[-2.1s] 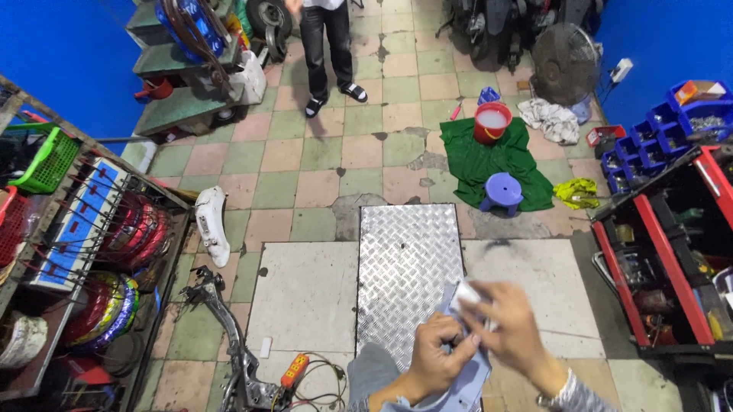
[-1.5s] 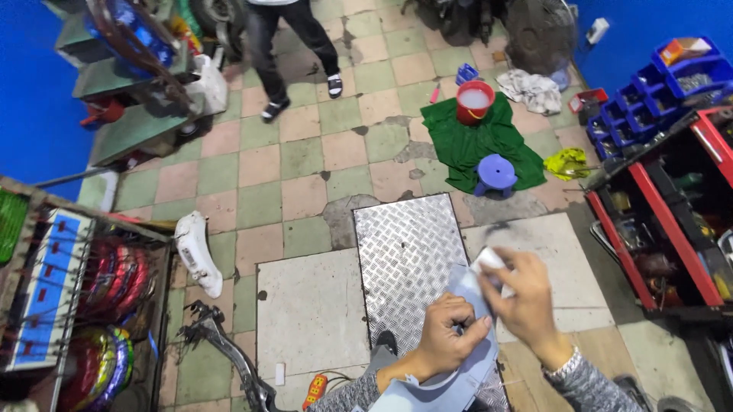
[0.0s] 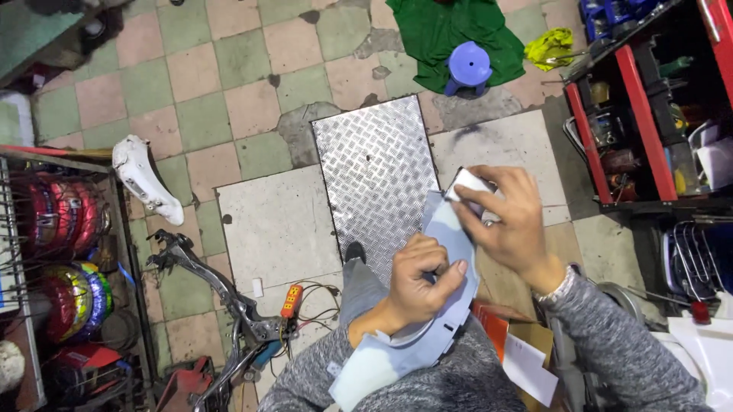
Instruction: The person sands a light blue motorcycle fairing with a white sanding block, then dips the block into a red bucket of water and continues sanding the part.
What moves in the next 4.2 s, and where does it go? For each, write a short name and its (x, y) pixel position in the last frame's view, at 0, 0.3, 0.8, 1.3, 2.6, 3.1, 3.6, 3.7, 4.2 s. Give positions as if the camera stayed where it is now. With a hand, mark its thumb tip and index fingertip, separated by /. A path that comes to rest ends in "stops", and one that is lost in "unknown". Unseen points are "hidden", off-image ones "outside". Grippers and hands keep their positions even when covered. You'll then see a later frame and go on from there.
light blue motorcycle fairing: (435, 320) (463, 327) (487, 327) (475, 305) (379, 70) outside outside outside outside
white sanding block: (471, 190) (488, 201) (495, 209) (477, 203) (466, 19) outside outside outside outside
left hand: (463, 261)/(436, 289) (487, 265)/(457, 290) (506, 265)/(478, 290) (489, 246)/(463, 271) (393, 24)/(375, 46) outside outside outside outside
right hand: (455, 211)/(455, 204) (471, 223)/(471, 208) (484, 225)/(486, 210) (466, 215)/(469, 200) (457, 26)/(463, 18) outside outside outside outside

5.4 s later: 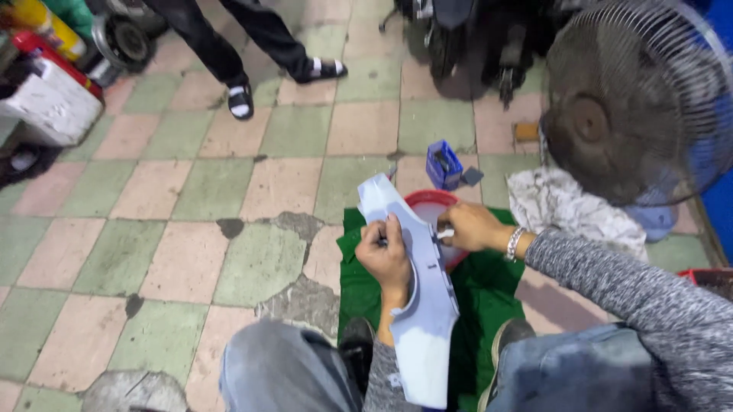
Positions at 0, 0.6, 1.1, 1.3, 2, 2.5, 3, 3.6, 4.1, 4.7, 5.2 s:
light blue motorcycle fairing: (426, 286) (409, 297) (411, 299) (412, 280) (413, 191) (400, 220) (357, 232) (345, 270) (356, 231) (362, 260) (352, 260)
left hand: (391, 217)/(394, 245) (376, 232)/(380, 257) (379, 231)/(383, 260) (378, 209)/(383, 239) (427, 125)/(427, 123) (430, 147)/(431, 139) (388, 215)/(395, 199) (367, 202)/(361, 178) (350, 201)/(347, 187) (353, 240)/(355, 227) (365, 245)/(354, 227)
right hand: (442, 242)/(442, 233) (442, 238)/(441, 225) (429, 240)/(427, 230) (435, 235)/(433, 225) (458, 211)/(444, 204) (442, 206)/(440, 200) (408, 206)/(406, 203) (395, 227)/(389, 225) (406, 217)/(401, 212) (431, 241)/(437, 230) (433, 249)/(440, 240)

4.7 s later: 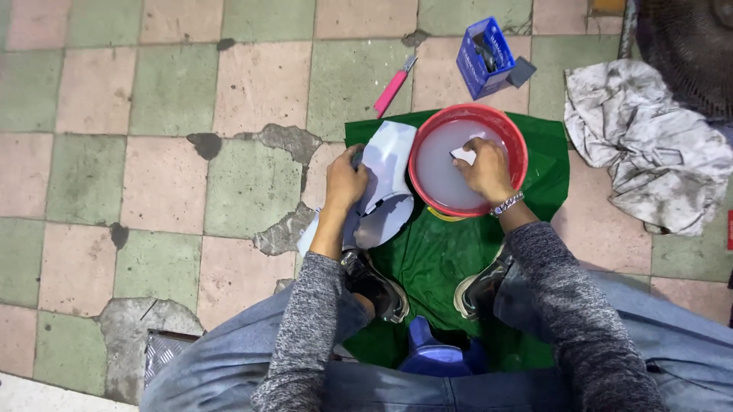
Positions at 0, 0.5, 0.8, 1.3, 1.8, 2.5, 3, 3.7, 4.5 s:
light blue motorcycle fairing: (372, 189) (361, 193) (344, 195) (370, 213) (379, 217) (372, 214) (370, 216) (361, 162) (366, 166)
white sanding block: (465, 153) (465, 168) (470, 160) (470, 151) (439, 153) (446, 142) (447, 140) (481, 144) (471, 167)
left hand: (361, 165)/(363, 146) (377, 174)/(362, 150) (379, 177)/(370, 144) (419, 184)/(414, 150) (414, 180)/(409, 151) (419, 182)/(414, 155) (418, 179)/(411, 153) (412, 154)/(420, 143) (416, 165)/(414, 126)
right hand: (456, 162)/(465, 148) (458, 173)/(467, 161) (460, 163)/(471, 153) (453, 159)/(469, 144) (432, 162)/(439, 148) (435, 155)/(441, 141) (437, 156)/(441, 141) (479, 165)/(480, 142) (465, 181)/(463, 164)

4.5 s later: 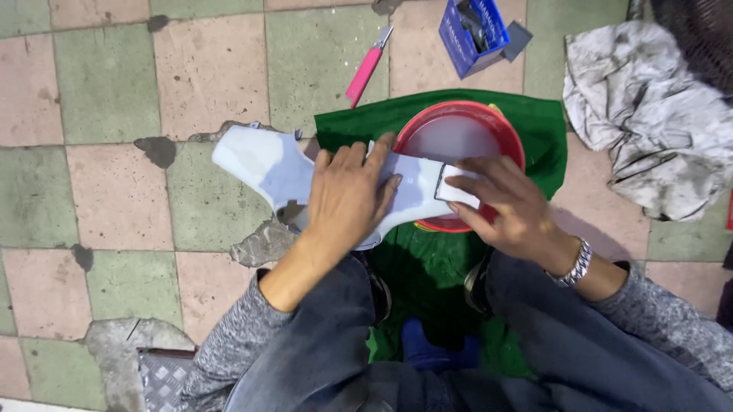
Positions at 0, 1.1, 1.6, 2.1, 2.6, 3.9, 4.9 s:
light blue motorcycle fairing: (338, 187) (320, 197) (322, 198) (321, 197) (322, 198) (335, 193) (343, 194)
white sanding block: (458, 187) (460, 216) (462, 209) (462, 206) (468, 201) (468, 196) (463, 198)
left hand: (395, 181)/(390, 136) (383, 241)/(407, 175) (385, 229)/(410, 174) (383, 233)/(409, 177) (383, 231)/(409, 173) (402, 239)/(411, 167) (403, 239)/(410, 164)
right hand: (452, 202)/(450, 183) (454, 230)/(448, 208) (450, 224)/(446, 204) (449, 224)/(447, 204) (453, 213)/(451, 196) (455, 224)/(459, 191) (446, 217)/(449, 199)

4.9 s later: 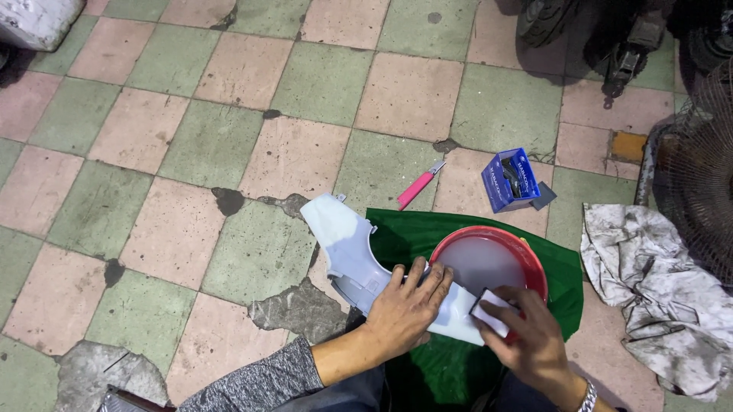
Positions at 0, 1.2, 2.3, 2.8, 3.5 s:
light blue motorcycle fairing: (384, 280) (376, 275) (373, 270) stops
white sanding block: (494, 311) (486, 286) (496, 273) (480, 302) (485, 301)
left hand: (426, 340)/(451, 270) (421, 328)/(438, 259) (422, 322)/(435, 252) (428, 323)/(441, 253) (426, 317)/(442, 254)
right hand: (475, 326)/(481, 309) (482, 288)/(481, 280) (490, 293)/(498, 270) (469, 319)/(474, 299) (472, 318)/(475, 294)

